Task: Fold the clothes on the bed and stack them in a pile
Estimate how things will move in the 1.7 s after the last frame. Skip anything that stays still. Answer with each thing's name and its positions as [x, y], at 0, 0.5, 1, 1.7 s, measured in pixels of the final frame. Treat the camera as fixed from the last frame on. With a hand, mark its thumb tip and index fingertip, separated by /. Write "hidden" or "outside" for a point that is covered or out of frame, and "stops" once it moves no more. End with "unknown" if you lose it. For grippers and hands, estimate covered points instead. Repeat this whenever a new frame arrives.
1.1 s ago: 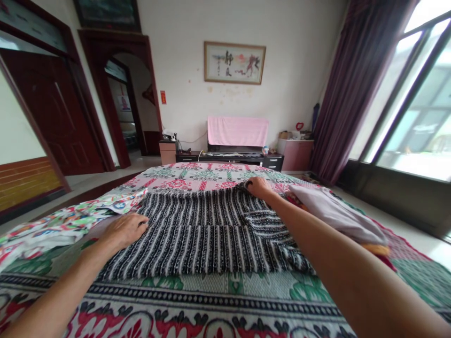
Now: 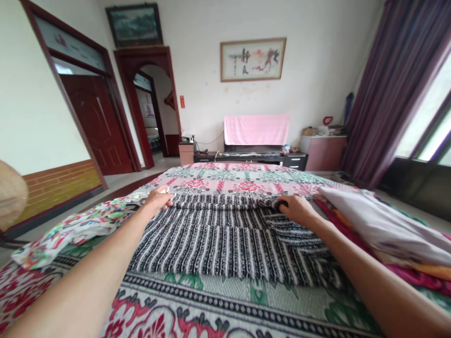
left hand: [173, 194]/[169, 187] [161, 194]/[164, 189] [174, 184]/[169, 179] [185, 207]/[180, 203]
right hand: [282, 204]/[276, 204] [287, 201]/[282, 202] [274, 192]/[274, 185] [258, 210]/[257, 203]

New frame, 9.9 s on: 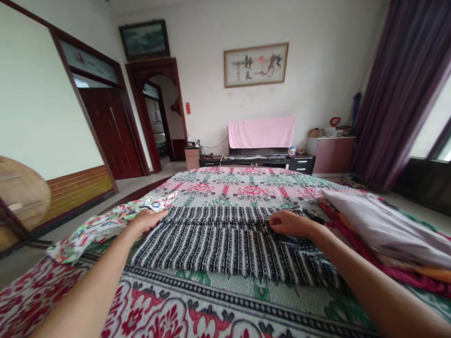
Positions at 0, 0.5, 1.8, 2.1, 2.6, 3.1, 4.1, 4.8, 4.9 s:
black and white striped sweater: [225, 240] [227, 240] [228, 240] [241, 242] [249, 243] [248, 241] [253, 233] [243, 239] [220, 243]
right hand: [276, 229]/[273, 231] [276, 228]/[274, 231] [252, 211]/[247, 210] [255, 209]/[250, 211] [252, 215]/[248, 220] [248, 224]/[245, 227] [192, 215]/[207, 212] unknown

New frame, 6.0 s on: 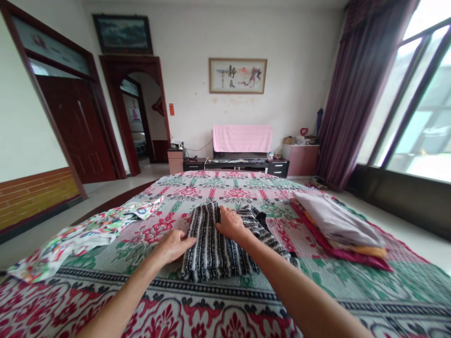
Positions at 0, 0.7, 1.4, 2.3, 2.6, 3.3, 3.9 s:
black and white striped sweater: [225, 244] [212, 246] [206, 249] [241, 246] [242, 245] [247, 244] [248, 242]
right hand: [220, 223]/[221, 211] [220, 221]/[213, 220] [214, 228]/[204, 229] [240, 196]/[235, 208] [237, 213]/[240, 206] [252, 223]/[253, 206] [249, 216]/[247, 209]

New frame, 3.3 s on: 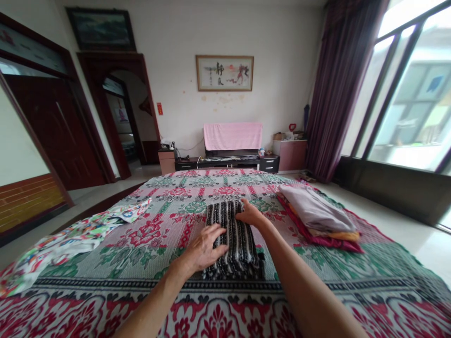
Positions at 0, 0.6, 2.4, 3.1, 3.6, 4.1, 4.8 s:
black and white striped sweater: [233, 238] [235, 236] [213, 230] [212, 236] [220, 241] [233, 248] [233, 251]
left hand: [226, 247]/[226, 232] [232, 281]/[233, 245] [183, 220]/[182, 222] [182, 228]/[181, 220] [186, 233]/[187, 215] [195, 230]/[189, 235] [204, 225]/[195, 234]
right hand: [238, 218]/[239, 201] [235, 212]/[234, 204] [234, 211]/[237, 218] [239, 220]/[244, 226] [250, 228]/[253, 231] [258, 229]/[264, 237] [255, 240]/[262, 249]

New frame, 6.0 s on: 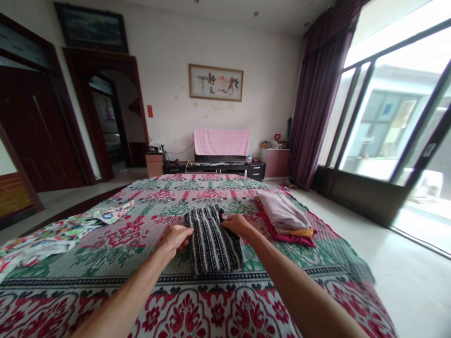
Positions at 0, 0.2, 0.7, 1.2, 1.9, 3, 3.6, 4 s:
black and white striped sweater: [214, 239] [220, 225] [278, 203] [281, 201] stops
white garment with colorful print: [60, 232] [60, 232] [60, 232] [60, 232] [60, 232] [20, 242] [12, 247] [118, 240]
left hand: [194, 229]/[189, 235] [201, 213]/[199, 218] [259, 189]/[257, 193] [272, 202]/[270, 197] [190, 232]/[193, 234] [90, 239]/[94, 231] [80, 229]/[82, 230] [176, 215]/[179, 218]
right hand: [223, 224]/[227, 228] [233, 210]/[236, 217] [288, 188]/[288, 191] [293, 194]/[291, 193] [235, 225]/[228, 228] [203, 227]/[201, 229] [204, 227]/[201, 230] [205, 228]/[201, 222]

